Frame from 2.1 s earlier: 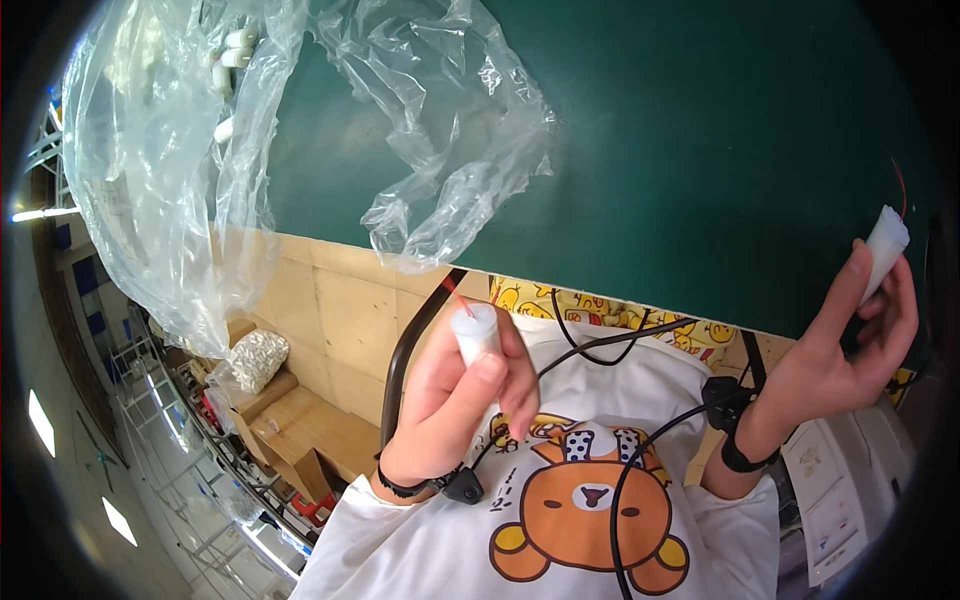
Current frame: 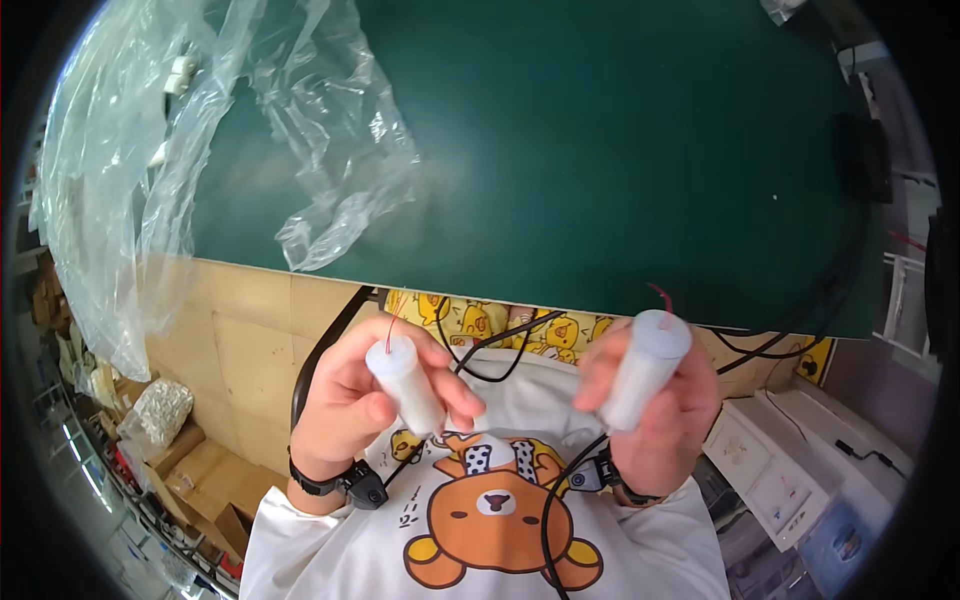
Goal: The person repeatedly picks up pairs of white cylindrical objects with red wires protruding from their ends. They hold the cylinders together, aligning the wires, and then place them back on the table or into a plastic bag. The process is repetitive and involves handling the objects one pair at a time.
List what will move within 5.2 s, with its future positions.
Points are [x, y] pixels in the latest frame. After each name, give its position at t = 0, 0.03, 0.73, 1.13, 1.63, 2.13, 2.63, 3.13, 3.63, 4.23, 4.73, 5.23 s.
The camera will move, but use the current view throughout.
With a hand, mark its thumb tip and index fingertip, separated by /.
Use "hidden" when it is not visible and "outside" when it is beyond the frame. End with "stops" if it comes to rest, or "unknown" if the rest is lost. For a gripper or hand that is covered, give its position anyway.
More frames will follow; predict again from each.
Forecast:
white cylinder with red wires: [405, 384] [409, 379] [406, 327] [399, 326] [400, 325] [396, 333] [402, 325] [406, 320] [408, 326] [411, 356] [389, 447] [391, 455]
white cylinder with red wires: [643, 369] [642, 371] [659, 371] [677, 372] [682, 367] [680, 373] [683, 364] [680, 363] [677, 367] [673, 405] [608, 441] [594, 445]
left hand: [371, 412]/[429, 355] [386, 402]/[434, 345] [390, 348]/[433, 271] [381, 354]/[418, 267] [382, 362]/[413, 266] [378, 372]/[406, 271] [385, 357]/[416, 267] [398, 350]/[424, 263] [399, 365]/[430, 276] [391, 372]/[443, 306] [337, 471]/[446, 374] [353, 463]/[453, 378]
right hand: [651, 413]/[621, 331] [649, 413]/[615, 335] [682, 388]/[631, 333] [650, 384]/[664, 348] [656, 353]/[691, 337] [662, 352]/[689, 338] [666, 346]/[692, 335] [659, 350]/[680, 337] [660, 345]/[683, 337] [672, 407]/[619, 370] [688, 412]/[545, 404] [671, 406]/[530, 418]

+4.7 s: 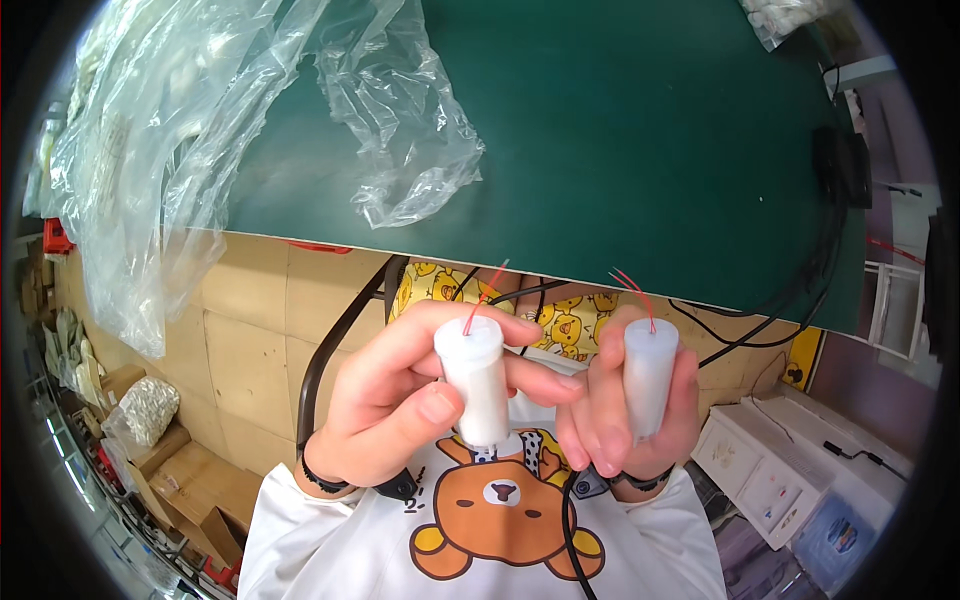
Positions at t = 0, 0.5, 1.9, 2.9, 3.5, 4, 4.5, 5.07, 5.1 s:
white cylinder with red wires: [475, 379] [475, 388] [486, 334] hidden hidden hidden hidden hidden hidden
white cylinder with red wires: [646, 376] [635, 381] [545, 366] hidden hidden hidden hidden hidden hidden
white cylinder with red wires: hidden hidden hidden hidden hidden outside outside [484, 191] [498, 209]
white cylinder with red wires: hidden hidden hidden hidden outside outside outside [614, 112] [636, 140]
clear plastic bag: [202, 120] [202, 120] [202, 120] [189, 96] [197, 111] stops
left hand: [447, 390]/[512, 321] [445, 394]/[526, 319] [503, 372]/[492, 297] [195, 86]/[194, 82] [276, 169]/[274, 134] [288, 160]/[283, 139] [270, 164]/[270, 138] [469, 221]/[476, 102] [476, 241]/[481, 132]
right hand: [707, 348]/[593, 348] [692, 346]/[581, 360] [533, 386]/[564, 338] [596, 403]/[602, 398] outside outside outside [683, 97]/[569, 91] [695, 137]/[581, 126]

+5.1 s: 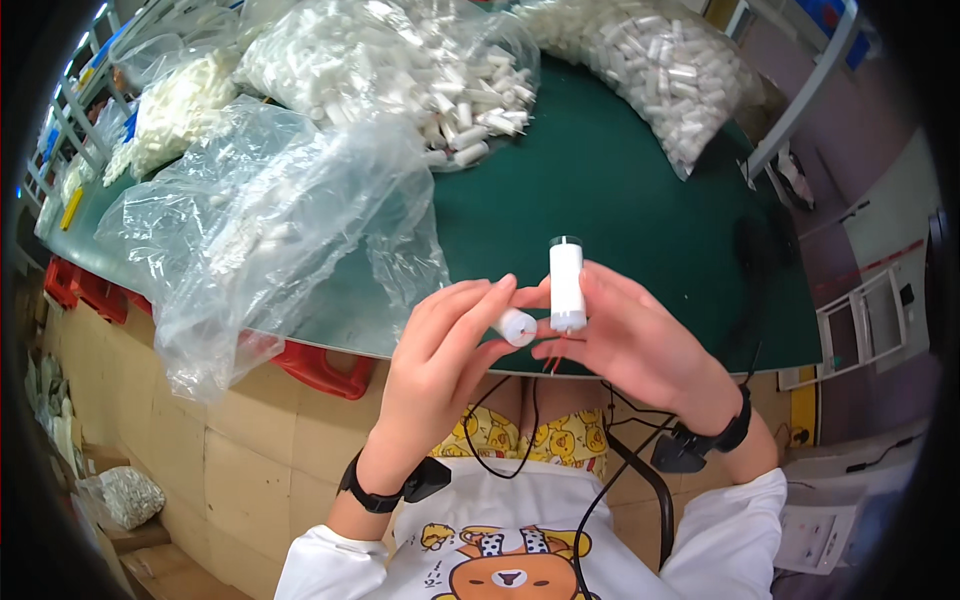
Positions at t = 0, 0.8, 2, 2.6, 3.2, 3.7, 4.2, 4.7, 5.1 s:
white cylinder with red wires: [513, 325] [483, 422] [507, 409] [520, 427] [544, 440] [544, 435] [527, 419] [511, 409] [510, 415]
white cylinder with red wires: [567, 283] [592, 466] [573, 449] [588, 412] [589, 415] [586, 416] [593, 423] [576, 423] [583, 430]
left hand: [503, 343]/[508, 289] [556, 477]/[519, 412] [543, 424]/[531, 408] [557, 443]/[532, 417] [583, 461]/[552, 422] [584, 448]/[557, 414] [575, 437]/[553, 409] [565, 426]/[532, 406] [565, 445]/[535, 412]
right hand: [589, 276]/[546, 282] [588, 517]/[594, 488] [564, 477]/[538, 457] [564, 412]/[576, 417] [558, 416]/[577, 415] [556, 416]/[574, 408] [585, 426]/[571, 434] [558, 482]/[604, 397] [557, 476]/[588, 400]

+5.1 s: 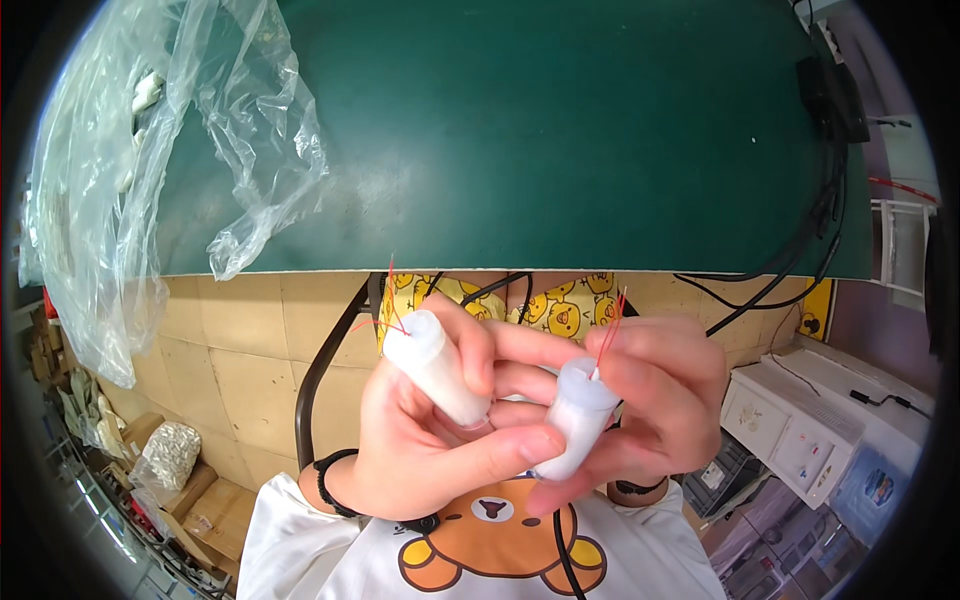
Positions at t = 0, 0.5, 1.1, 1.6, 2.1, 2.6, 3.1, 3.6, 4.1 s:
white cylinder with red wires: [437, 367] [439, 354] [463, 369] [468, 371] [479, 364] [470, 366] [398, 375] [100, 181] hidden
white cylinder with red wires: [574, 420] [577, 400] [562, 426] [540, 434] [553, 421] [555, 442] [498, 410] [127, 172] hidden
clear plastic bag: [147, 157] [147, 157] [147, 157] [147, 157] [147, 157] [147, 157] [147, 157] [111, 139] [119, 156]
left hand: [539, 442]/[478, 377] [574, 421]/[480, 335] [512, 432]/[488, 385] [497, 437]/[486, 383] [544, 438]/[500, 363] [511, 418]/[512, 375] [466, 421]/[432, 386] [124, 154]/[124, 176] [112, 169]/[93, 170]
right hand: [523, 486]/[591, 366] [519, 471]/[593, 358] [504, 523]/[616, 369] [496, 514]/[591, 384] [505, 491]/[598, 377] [516, 530]/[622, 377] [491, 488]/[560, 343] [578, 398]/[568, 365] [483, 434]/[471, 421]

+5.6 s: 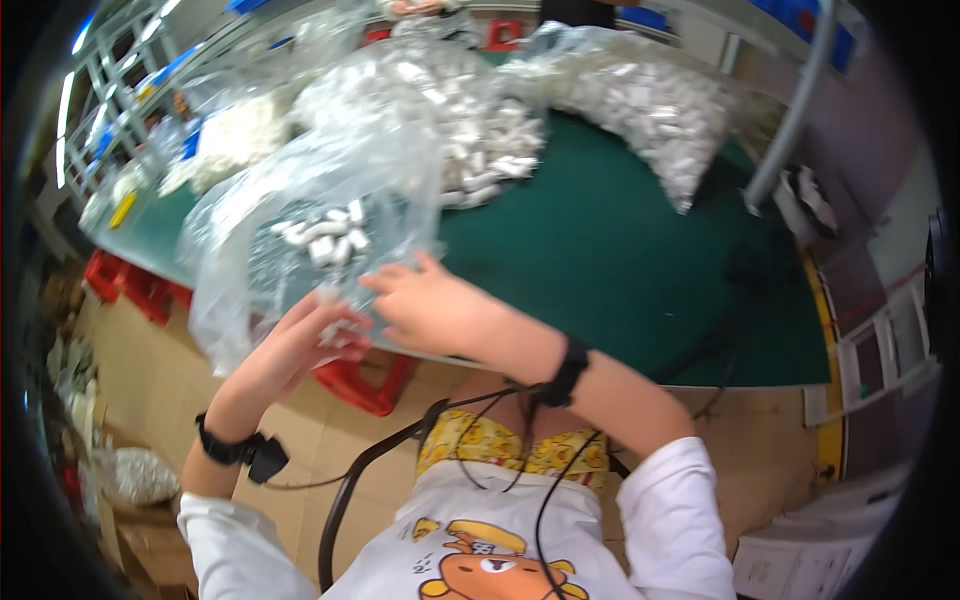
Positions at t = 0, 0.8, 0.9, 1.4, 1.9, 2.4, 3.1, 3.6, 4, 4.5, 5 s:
white cylinder with red wires: hidden [437, 373] [441, 372] [516, 407] [549, 448] [534, 446] [547, 453] [408, 336] hidden hidden hidden
left hand: [338, 301]/[352, 307] [448, 374]/[456, 379] [452, 373]/[460, 379] [521, 395]/[541, 410] [530, 430]/[565, 470] [514, 407]/[538, 469] [523, 441]/[561, 435] [398, 323]/[407, 322] [306, 250]/[309, 241] [442, 307]/[444, 301] [451, 312]/[449, 310]
right hand: [395, 331]/[391, 308] [476, 381]/[473, 355] [483, 381]/[479, 352] [555, 432]/[563, 377] [526, 499]/[572, 422] [514, 480]/[548, 412] [521, 516]/[587, 407] [548, 487]/[601, 415] [537, 451]/[554, 422] [535, 277]/[545, 261] [527, 187]/[526, 164]

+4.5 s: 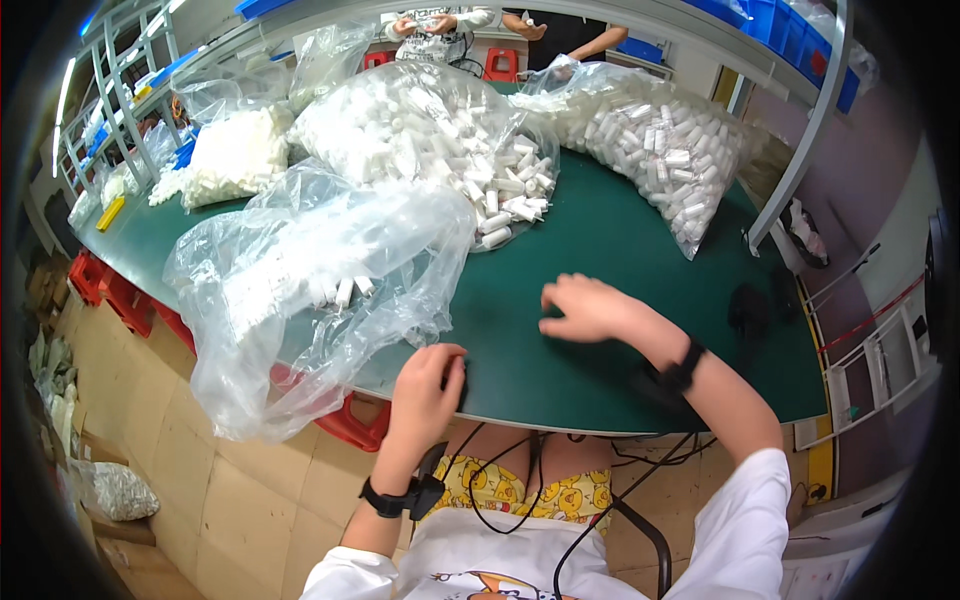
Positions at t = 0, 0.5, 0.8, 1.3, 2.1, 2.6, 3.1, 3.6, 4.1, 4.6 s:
white cylinder with red wires: hidden hidden hidden hidden [574, 258] [514, 437] [483, 455] stops
white cylinder with red wires: hidden hidden hidden hidden [603, 268] [577, 441] [590, 456] [589, 452] [591, 456] [592, 460]
left hand: [455, 360]/[457, 353] [464, 364]/[462, 362] [463, 365]/[461, 363] [461, 363]/[459, 361] [505, 359]/[508, 343] [502, 429]/[526, 432] [490, 448]/[497, 455] [502, 447]/[501, 454] stops
right hand: [550, 327]/[558, 309] [534, 227]/[535, 203] [540, 224]/[534, 202] [542, 226]/[539, 210] [590, 282]/[595, 270] [572, 449]/[559, 441] [586, 457]/[580, 462] [579, 451]/[577, 457] [578, 452]/[586, 454] [577, 458]/[583, 475]

